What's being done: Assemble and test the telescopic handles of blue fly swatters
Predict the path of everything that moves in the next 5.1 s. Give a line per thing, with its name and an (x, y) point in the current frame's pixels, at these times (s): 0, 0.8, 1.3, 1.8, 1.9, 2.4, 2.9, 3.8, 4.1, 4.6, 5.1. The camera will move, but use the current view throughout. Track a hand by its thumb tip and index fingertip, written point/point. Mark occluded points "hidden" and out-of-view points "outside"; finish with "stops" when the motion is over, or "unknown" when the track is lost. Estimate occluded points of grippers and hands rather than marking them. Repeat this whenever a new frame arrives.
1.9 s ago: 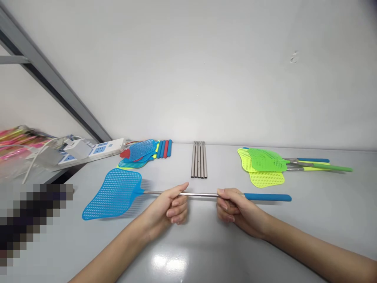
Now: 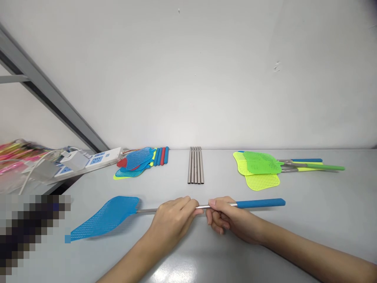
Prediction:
blue telescopic fly swatter: (187, 208) (189, 209) (190, 208) (189, 208) (189, 208) (191, 208) (191, 209) (193, 200) (192, 201) (191, 201) (186, 211)
left hand: (198, 209)/(192, 215) (198, 209)/(194, 214) (198, 209)/(194, 215) (199, 210)/(201, 208) (199, 210)/(201, 208) (200, 211)/(202, 207) (202, 212)/(192, 216) (192, 201)/(178, 206) (189, 203)/(176, 208) (194, 204)/(183, 207) (203, 213)/(206, 209)
right hand: (210, 200)/(215, 225) (210, 198)/(212, 222) (209, 199)/(211, 222) (210, 199)/(211, 223) (210, 199)/(211, 223) (210, 200)/(212, 223) (210, 203)/(225, 225) (215, 198)/(230, 216) (215, 200)/(230, 218) (215, 196)/(223, 221) (212, 203)/(218, 229)

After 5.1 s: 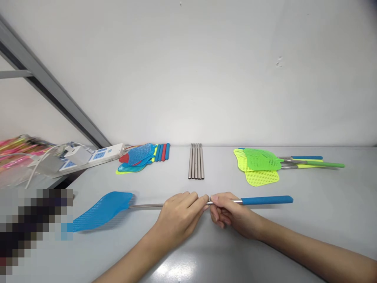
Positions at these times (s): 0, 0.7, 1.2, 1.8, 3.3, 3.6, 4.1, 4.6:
blue telescopic fly swatter: (186, 204) (190, 198) (193, 198) (192, 196) (186, 196) (188, 194) (190, 193) (191, 192)
left hand: (203, 206)/(206, 202) (201, 200)/(193, 205) (202, 200)/(193, 205) (195, 197)/(187, 202) (191, 198)/(185, 199) (191, 198)/(178, 197) (185, 194)/(173, 194) (179, 189)/(175, 194)
right hand: (212, 197)/(218, 221) (210, 195)/(223, 214) (213, 196)/(226, 214) (213, 195)/(227, 211) (215, 193)/(226, 215) (216, 194)/(225, 215) (216, 193)/(225, 215) (218, 191)/(225, 213)

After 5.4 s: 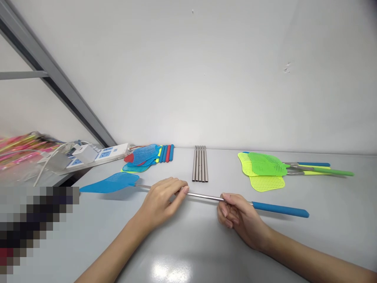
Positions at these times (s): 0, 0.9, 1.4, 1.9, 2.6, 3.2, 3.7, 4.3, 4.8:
blue telescopic fly swatter: (196, 195) (196, 202) (191, 201) (194, 203) (193, 200) (193, 196) stops
left hand: (185, 189)/(187, 192) (205, 208)/(211, 204) (208, 206)/(203, 206) (205, 206)/(198, 207) (197, 203)/(191, 203) (190, 198)/(181, 197) (191, 197)/(186, 191) (192, 198)/(199, 195) (192, 198)/(201, 194)
right hand: (223, 194)/(226, 216) (217, 202)/(223, 226) (217, 203)/(226, 228) (218, 204)/(230, 228) (219, 202)/(231, 226) (225, 197)/(235, 217) (226, 194)/(232, 215) stops

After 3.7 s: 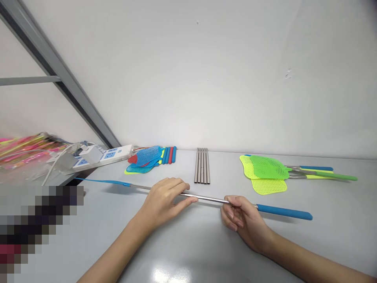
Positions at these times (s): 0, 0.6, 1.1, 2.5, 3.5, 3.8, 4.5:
left hand: (193, 198)/(188, 193) (194, 199)/(201, 196) (194, 200)/(203, 196) (196, 201)/(204, 196) (209, 205)/(198, 208) (203, 202)/(191, 205) (197, 198)/(186, 201)
right hand: (228, 197)/(234, 218) (228, 197)/(235, 217) (229, 196)/(235, 217) (228, 196)/(232, 217) (220, 202)/(233, 224) stops

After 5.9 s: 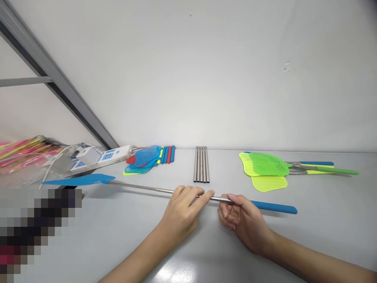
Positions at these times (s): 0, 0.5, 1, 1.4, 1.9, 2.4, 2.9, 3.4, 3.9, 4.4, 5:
blue telescopic fly swatter: (184, 194) (184, 202) (189, 203) (191, 201) (190, 199) (190, 198) (188, 198) (190, 199) (190, 199) (196, 201) (194, 201)
left hand: (197, 199)/(213, 193) (211, 206)/(211, 206) (213, 209)/(200, 211) (208, 205)/(199, 208) (204, 202)/(195, 204) (198, 201)/(189, 203) (190, 199)/(182, 203) (198, 202)/(194, 202) (200, 203)/(208, 198) stops
right hand: (228, 194)/(227, 215) (217, 201)/(225, 225) (216, 203)/(231, 221) (217, 202)/(232, 220) (218, 202)/(234, 220) (221, 201)/(236, 218) (222, 202)/(238, 218) (224, 199)/(238, 220) (221, 197)/(235, 221) (222, 200)/(234, 221) (222, 196)/(235, 221)

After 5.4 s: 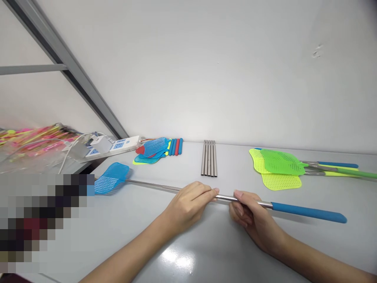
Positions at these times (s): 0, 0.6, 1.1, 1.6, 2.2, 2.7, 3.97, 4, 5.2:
blue telescopic fly swatter: (205, 194) (206, 195) (205, 195) (206, 191) (205, 186) (205, 184) (204, 190) (204, 190) (203, 183)
left hand: (210, 200)/(221, 192) (211, 201)/(221, 195) (213, 201)/(218, 193) (210, 199)/(216, 192) (204, 189)/(214, 185) (202, 187)/(213, 182) (206, 194)/(214, 187) (206, 194)/(214, 187) (203, 187)/(211, 182)
right hand: (234, 192)/(247, 218) (229, 192)/(243, 219) (230, 191)/(241, 219) (229, 191)/(238, 216) (228, 191)/(235, 214) (227, 191)/(229, 211) (229, 192)/(233, 215) (229, 192)/(233, 215) (228, 188)/(227, 207)

